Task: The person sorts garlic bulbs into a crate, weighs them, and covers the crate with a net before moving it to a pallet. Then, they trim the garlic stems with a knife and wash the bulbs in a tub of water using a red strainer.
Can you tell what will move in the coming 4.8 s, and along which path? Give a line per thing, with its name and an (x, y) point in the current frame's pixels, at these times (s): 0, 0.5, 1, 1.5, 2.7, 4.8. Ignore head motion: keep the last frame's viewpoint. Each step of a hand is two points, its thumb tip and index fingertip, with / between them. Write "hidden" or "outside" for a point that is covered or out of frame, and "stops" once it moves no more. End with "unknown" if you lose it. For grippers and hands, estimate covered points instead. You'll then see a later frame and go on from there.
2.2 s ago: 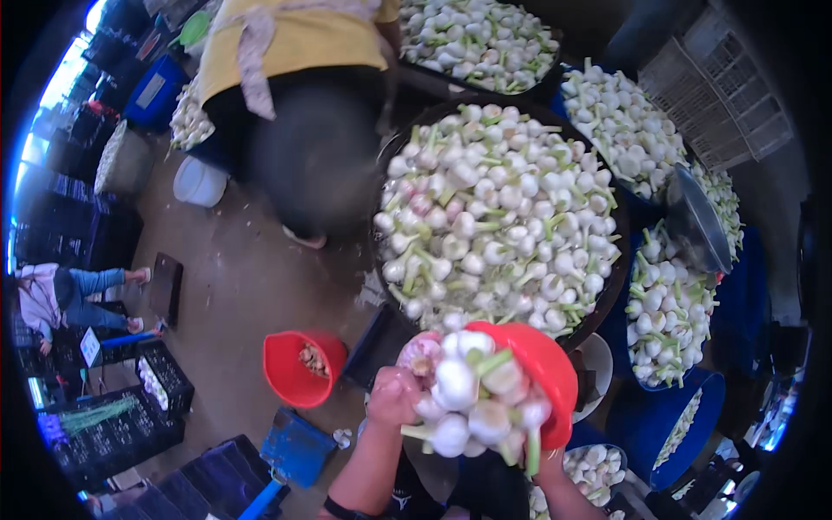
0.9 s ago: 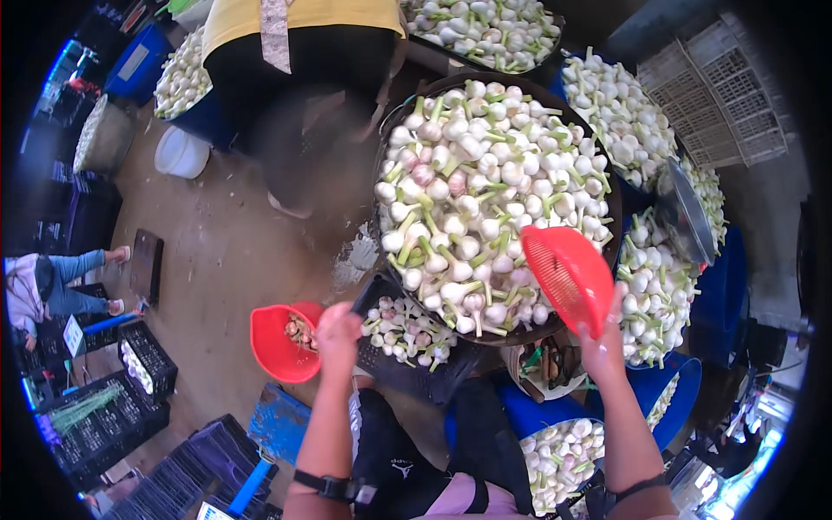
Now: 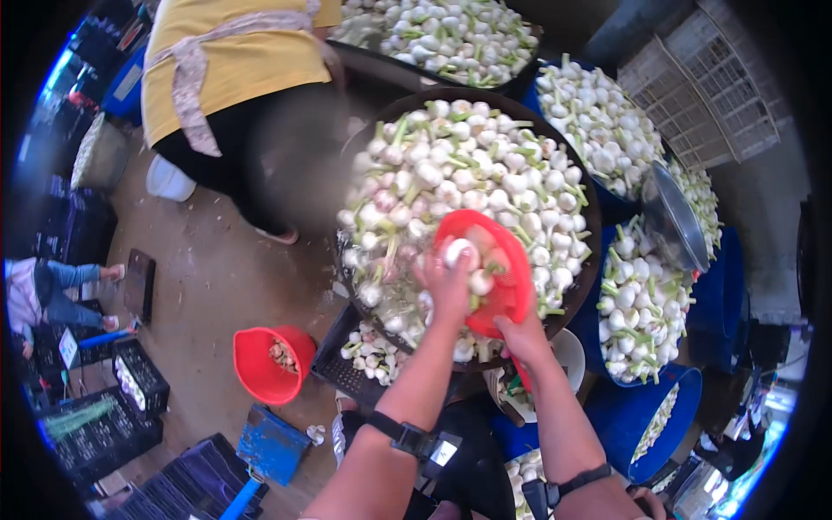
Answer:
red plastic strainer: (486, 273) (519, 405) (480, 452) (430, 439) (426, 442) (429, 383)
black plastic crate: (370, 357) (370, 357) (381, 367) (391, 356) (391, 356) (374, 369)
left hand: (465, 249)/(452, 238) (461, 423)/(441, 388) (335, 341)/(328, 333) (404, 346)/(410, 339) (362, 325)/(369, 313) (337, 310)/(334, 314)
right hand: (498, 316)/(522, 280) (506, 455)/(516, 444) (448, 475)/(458, 471) (404, 447)/(406, 446) (401, 451)/(400, 448) (421, 410)/(439, 405)

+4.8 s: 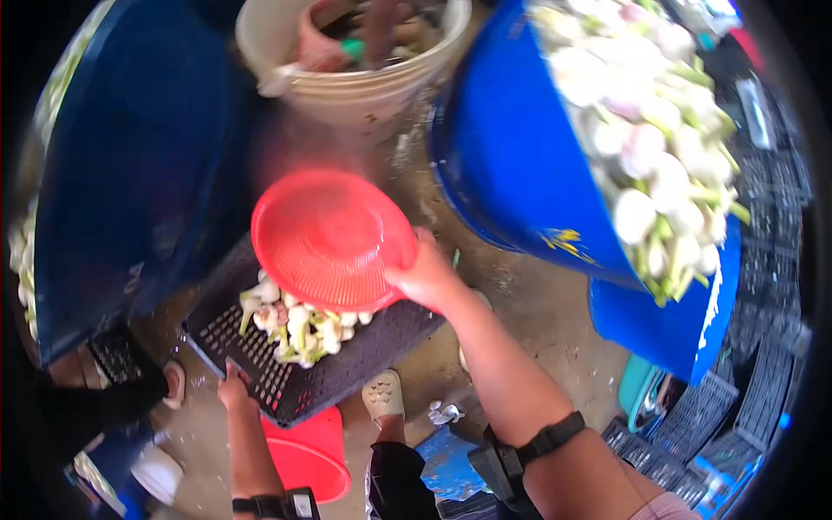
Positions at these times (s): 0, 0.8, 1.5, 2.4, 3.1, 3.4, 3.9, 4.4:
red plastic strainer: (334, 242) (608, 398) (662, 440) (642, 382) (682, 362) (667, 421) (657, 443) (698, 334)
black plastic crate: (306, 331) (562, 369) (676, 376) stops
left hand: (231, 357)/(236, 363) (525, 322)/(506, 326) (716, 297)/(757, 274) (672, 256)/(658, 281) (725, 257)/(711, 278) (760, 305)/(740, 328) (705, 360)/(700, 351) (681, 240)/(653, 235)
right hand: (386, 268)/(393, 229) (594, 426)/(589, 419) (658, 459)/(657, 456) (644, 365)/(635, 364) (688, 390)/(678, 384) (671, 430)/(664, 428) (657, 451)/(662, 450) (699, 360)/(705, 339)

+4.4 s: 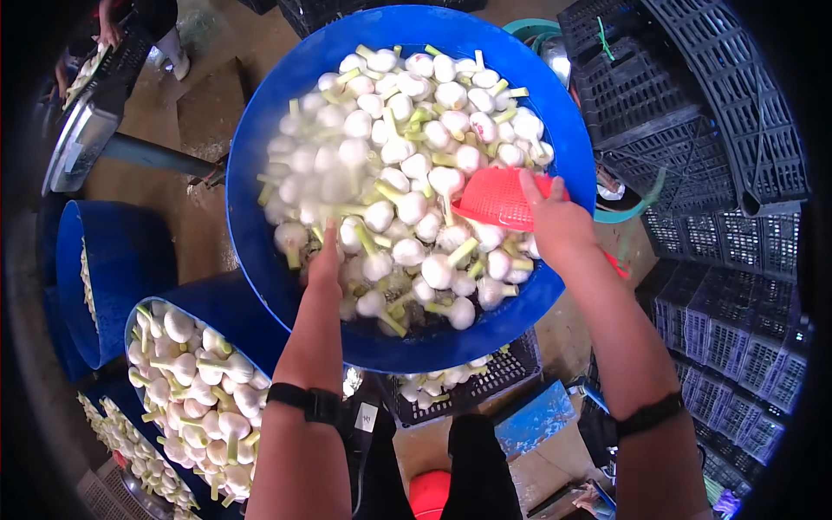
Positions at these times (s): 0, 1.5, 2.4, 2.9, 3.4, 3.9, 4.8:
red plastic strainer: (504, 199) (561, 378) (502, 247) (469, 256) (499, 263) (572, 348) (578, 349)
left hand: (332, 222)/(333, 239) (445, 444)/(459, 397) (432, 356)/(440, 340) (390, 237)/(369, 261) (419, 200)/(404, 191) (587, 390)/(586, 311) (454, 396)/(459, 385)
right hand: (553, 216)/(532, 168) (583, 400)/(598, 376) (559, 286)/(585, 224) (494, 267)/(491, 247) (511, 290)/(497, 267) (578, 407)/(594, 378) (558, 391)/(584, 384)

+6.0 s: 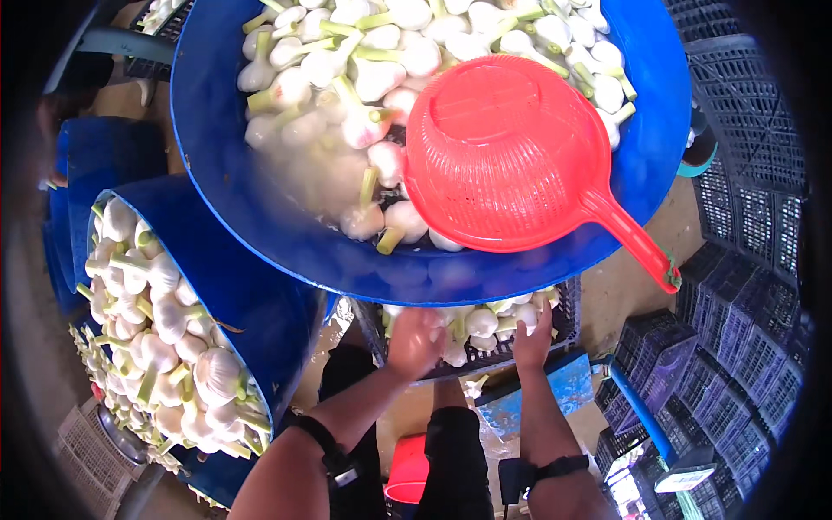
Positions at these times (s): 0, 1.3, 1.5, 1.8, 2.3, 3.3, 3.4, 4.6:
red plastic strainer: (507, 153) (507, 153) (507, 153) (507, 153) (507, 153) (507, 153) (507, 153) (423, 60)
white garlic bulb with green stem: hidden (318, 392) (171, 447) hidden hidden hidden hidden hidden
pair of garlic bulbs: hidden (427, 395) (242, 448) hidden hidden hidden hidden hidden
left hand: (442, 324)/(443, 315) (297, 386)/(308, 365) (162, 444)/(159, 424) (163, 410)/(128, 398) (334, 389)/(330, 376) (345, 329)/(340, 322) (352, 334)/(348, 326) (328, 40)/(359, 44)
right hand: (524, 321)/(550, 296) (458, 365)/(431, 344) (249, 438)/(249, 386) (166, 413)/(144, 363) (385, 333)/(397, 304) (448, 358)/(449, 334) (455, 372)/(446, 351) (439, 86)/(444, 94)

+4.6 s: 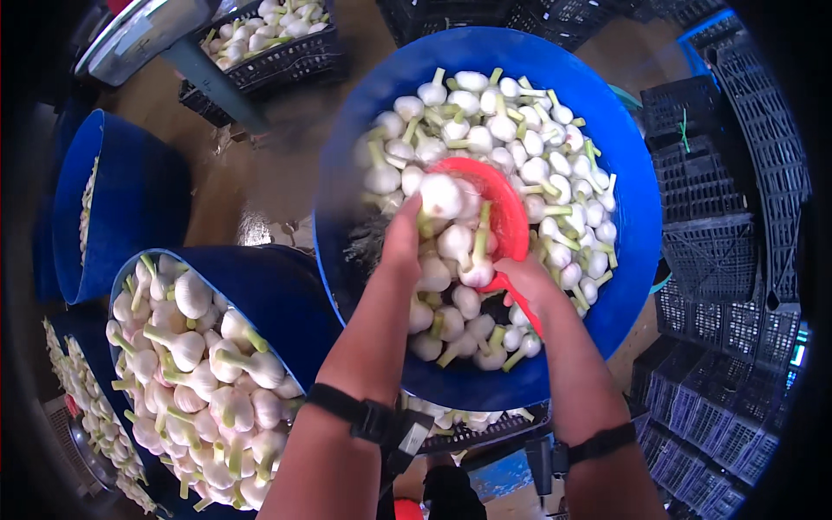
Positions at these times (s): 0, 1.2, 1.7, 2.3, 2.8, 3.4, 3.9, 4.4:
red plastic strainer: (478, 224) (555, 413) (600, 294) (584, 277) stops
large garlic bulb: hidden hidden hidden (533, 433) (536, 441) (525, 455) (508, 431) (508, 436)
strip of white garlic skin: hidden hidden hidden hidden hidden hidden (551, 457) (535, 441)
left hand: (422, 197)/(439, 202) (432, 403)/(429, 398) (511, 414)/(515, 401) (516, 436)/(515, 437) (550, 437)/(539, 425) (530, 466)/(548, 443) (503, 423)/(511, 425) (503, 423)/(515, 425)
right hand: (495, 260)/(492, 260) (537, 442)/(569, 438) (639, 386)/(630, 371) (524, 438)/(514, 440) (535, 457)/(533, 457) (534, 448)/(523, 451) (586, 463)/(580, 452) (547, 451)/(543, 445)

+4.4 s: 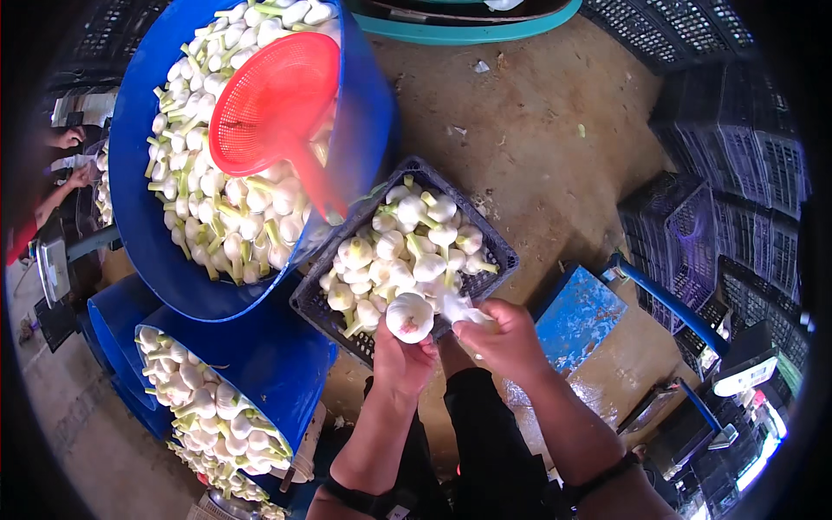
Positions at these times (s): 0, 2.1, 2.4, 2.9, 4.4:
large garlic bulb: (410, 317) (410, 343) (398, 343) (385, 370) (355, 386)
strip of white garlic skin: (462, 309) (551, 65) stops
strip of white garlic skin: hidden (496, 355) (593, 194) (516, 131) (516, 131)
left hand: (390, 304)/(413, 299) (379, 327)/(400, 325) (387, 330)/(402, 329) (371, 341)/(388, 347) (354, 353)/(359, 362)
right hand: (457, 325)/(461, 315) (532, 358)/(521, 349) (655, 235)/(618, 210) (402, 359)/(397, 341) (385, 388)/(384, 382)

